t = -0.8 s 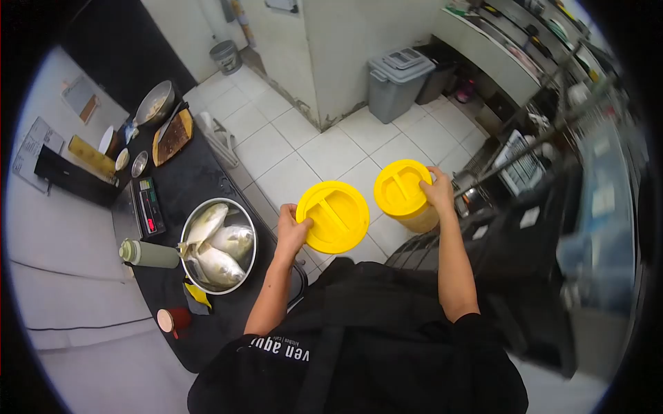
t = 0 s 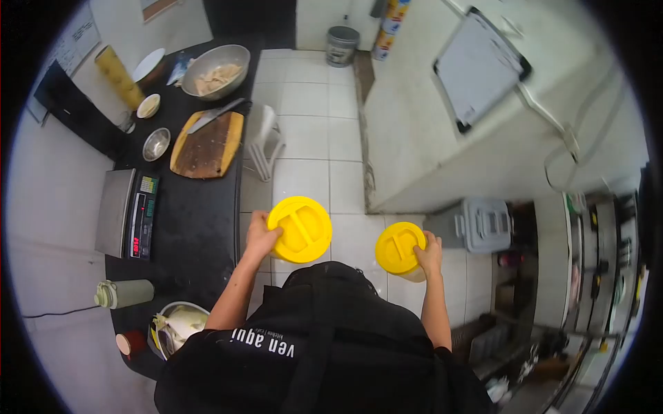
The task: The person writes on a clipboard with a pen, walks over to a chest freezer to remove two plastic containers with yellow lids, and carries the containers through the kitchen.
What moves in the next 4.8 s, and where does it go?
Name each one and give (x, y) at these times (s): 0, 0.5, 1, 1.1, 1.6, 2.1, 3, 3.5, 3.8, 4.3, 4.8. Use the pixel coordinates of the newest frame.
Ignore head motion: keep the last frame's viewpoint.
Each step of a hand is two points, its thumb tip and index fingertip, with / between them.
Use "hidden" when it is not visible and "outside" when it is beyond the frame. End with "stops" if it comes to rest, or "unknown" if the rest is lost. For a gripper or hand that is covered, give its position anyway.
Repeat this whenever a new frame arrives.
wide plastic container with yellow lid: (299, 230) (297, 69) (306, 20) (313, 13) outside outside (502, 29) (530, 57) (542, 69) (557, 88) (566, 103)
tall translucent container with yellow lid: (403, 252) (357, 85) (369, 28) (373, 26) (408, 30) (446, 32) (523, 61) (542, 84) (553, 96) (565, 115) (572, 133)
left hand: (277, 228)/(267, 217) (278, 67)/(273, 63) (295, 16)/(290, 14) (304, 9)/(300, 7) outside outside (499, 24)/(500, 24) (529, 52)/(530, 53) (541, 64)/(542, 64) (556, 84)/(557, 85) (566, 99)/(567, 99)
right hand: (417, 247)/(425, 233) (368, 82)/(373, 77) (376, 25)/(381, 28) (382, 25)/(387, 29) (417, 28)/(421, 31) (454, 33)/(458, 38) (524, 60)/(524, 66) (544, 84)/(543, 87) (555, 98)/(553, 100) (566, 115)/(565, 117) (573, 131)/(571, 134)

